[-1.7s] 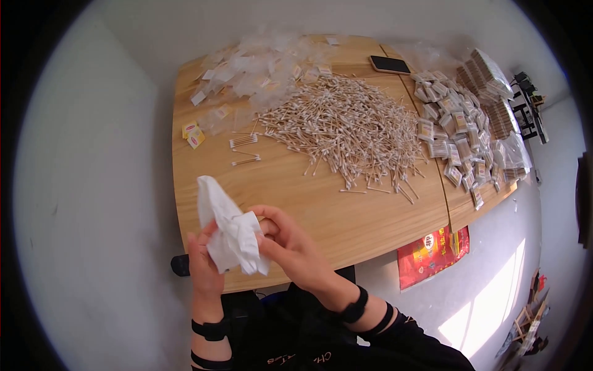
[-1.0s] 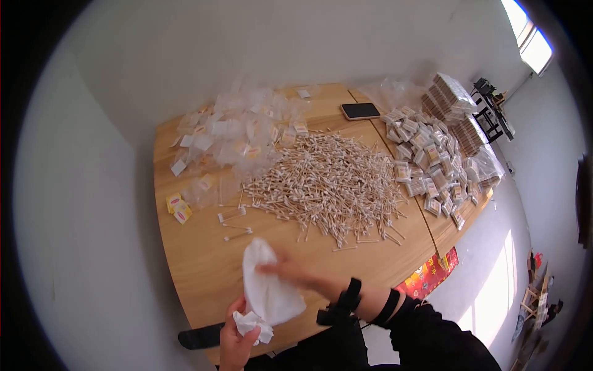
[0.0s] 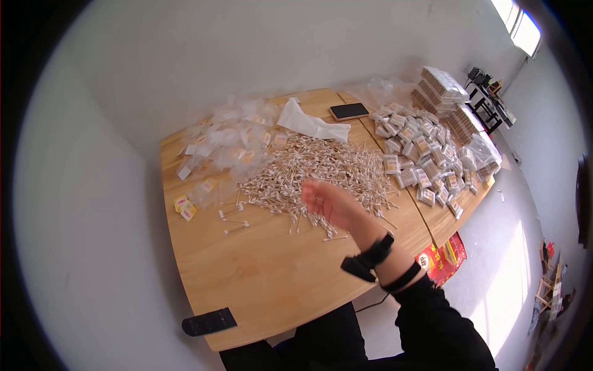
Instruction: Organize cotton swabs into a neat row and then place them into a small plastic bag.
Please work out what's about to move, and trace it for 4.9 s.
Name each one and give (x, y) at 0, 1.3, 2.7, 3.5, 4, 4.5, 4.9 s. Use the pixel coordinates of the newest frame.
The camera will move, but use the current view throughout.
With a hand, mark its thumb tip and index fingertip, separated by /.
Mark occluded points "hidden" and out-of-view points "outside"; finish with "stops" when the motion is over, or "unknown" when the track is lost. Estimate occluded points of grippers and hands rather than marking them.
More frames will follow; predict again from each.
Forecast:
right hand: (310, 179)/(300, 180) (321, 315)/(311, 313) outside outside outside outside outside

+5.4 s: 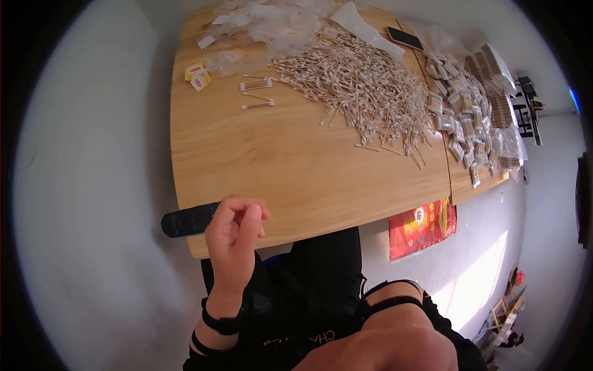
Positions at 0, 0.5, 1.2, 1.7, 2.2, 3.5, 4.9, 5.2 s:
row of cotton swabs: (256, 85) (253, 86) (273, 162) (285, 189) (289, 187) (292, 187) (292, 193) (291, 191)
left hand: (256, 209)/(259, 209) (269, 174)/(247, 144) (286, 175)/(267, 141) (297, 217)/(282, 177) (297, 206)/(284, 173) (303, 205)/(287, 173) (301, 209)/(289, 179) (300, 211)/(288, 179)
right hand: outside (260, 88)/(257, 79) (306, 151)/(302, 139) (367, 157)/(371, 152) (350, 144)/(363, 138) (303, 168)/(305, 161) (270, 157)/(269, 151) (314, 157)/(319, 143)

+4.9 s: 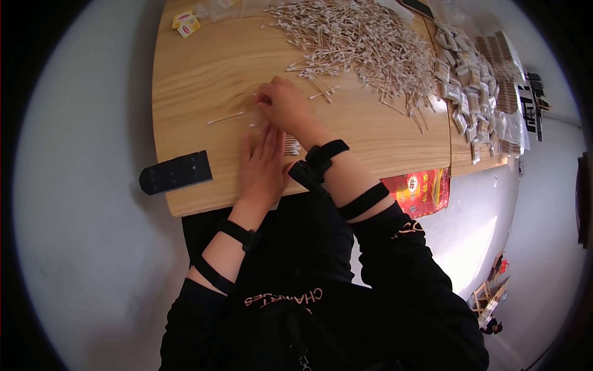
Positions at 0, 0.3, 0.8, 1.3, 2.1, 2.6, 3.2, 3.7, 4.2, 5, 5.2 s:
left hand: (291, 163)/(280, 129) (290, 165)/(279, 129) (292, 165)/(278, 130) (291, 164)/(278, 130) (290, 160)/(269, 114) (292, 165)/(273, 116) (290, 172)/(273, 124) (294, 173)/(273, 124) (290, 177)/(274, 127) (287, 172)/(265, 117) (276, 169)/(264, 114)
right hand: (261, 106)/(260, 99) (309, 108)/(315, 93) (290, 114)/(293, 110) (294, 113)/(298, 104) (315, 106)/(311, 98) (296, 113)/(293, 96) (303, 112)/(292, 97) (293, 126)/(299, 107) (290, 138)/(293, 131) (307, 111)/(297, 98) (322, 115)/(306, 101)

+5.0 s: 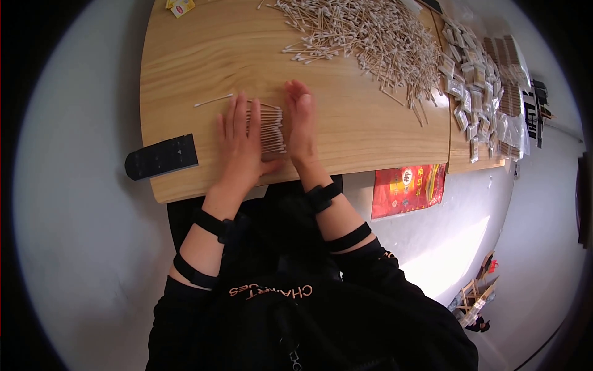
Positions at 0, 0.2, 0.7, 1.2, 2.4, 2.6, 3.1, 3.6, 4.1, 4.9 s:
row of cotton swabs: (265, 129) (262, 129) (263, 132) (250, 132) (244, 136) (244, 136) (244, 136) (244, 135) (244, 135) (239, 124)
left hand: (277, 158)/(257, 100) (266, 154)/(255, 96) (279, 160)/(255, 113) (268, 165)/(240, 112) (267, 124)/(240, 75) unknown
right hand: (302, 95)/(292, 81) (318, 100)/(301, 85) (287, 101)/(275, 87) (319, 61)/(326, 48) (290, 82)/(293, 70) (286, 76)/(293, 66) (264, 67)/(269, 55) (279, 53)/(283, 41) (281, 82)/(282, 75) (273, 79)/(263, 69)

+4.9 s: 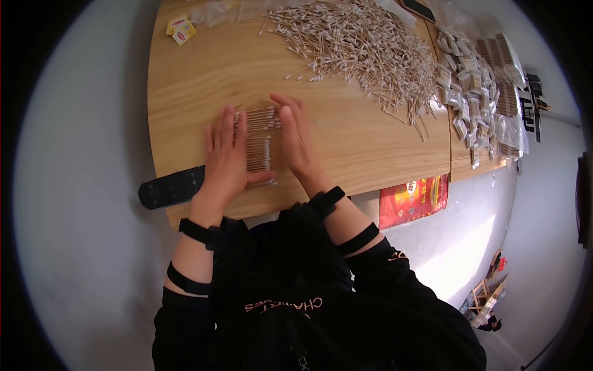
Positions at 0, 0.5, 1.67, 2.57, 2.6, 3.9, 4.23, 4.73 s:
row of cotton swabs: (254, 153) (258, 149) (251, 140) stops
left hand: (268, 173)/(242, 112) (277, 184)/(249, 133) (283, 95)/(278, 49) (236, 86)/(244, 65) (237, 85)/(246, 64) (234, 87)/(226, 65) (231, 79)/(236, 71) (264, 121)/(246, 80)
right hand: (284, 109)/(274, 98) (294, 101)/(281, 90) (323, 65)/(334, 49) (296, 61)/(298, 49) (302, 56)/(305, 45) (261, 68)/(257, 58) (297, 54)/(298, 49) (266, 86)/(264, 73)

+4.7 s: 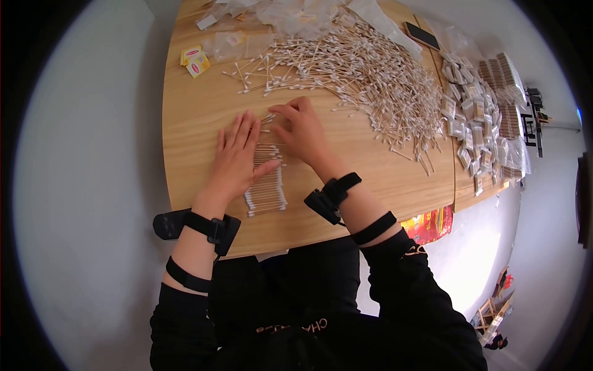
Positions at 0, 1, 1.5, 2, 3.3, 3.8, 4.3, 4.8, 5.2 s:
row of cotton swabs: (264, 181) (264, 181) (264, 179) (265, 177) (264, 172) (266, 185) (266, 198) (261, 201) (261, 201)
left hand: (275, 161)/(257, 119) (269, 174)/(251, 114) (264, 191)/(236, 132) (281, 203)/(252, 147) (281, 192)/(249, 136) (281, 202)/(251, 148) (283, 198)/(251, 147) (264, 103)/(249, 75) (235, 134)/(243, 111)
right hand: (276, 126)/(274, 112) (287, 141)/(290, 129) (291, 133)/(295, 124) (307, 129)/(301, 116) (298, 125)/(288, 112) (279, 142)/(270, 127) (285, 133)/(290, 115) (276, 91)/(273, 80) (293, 89)/(290, 76)

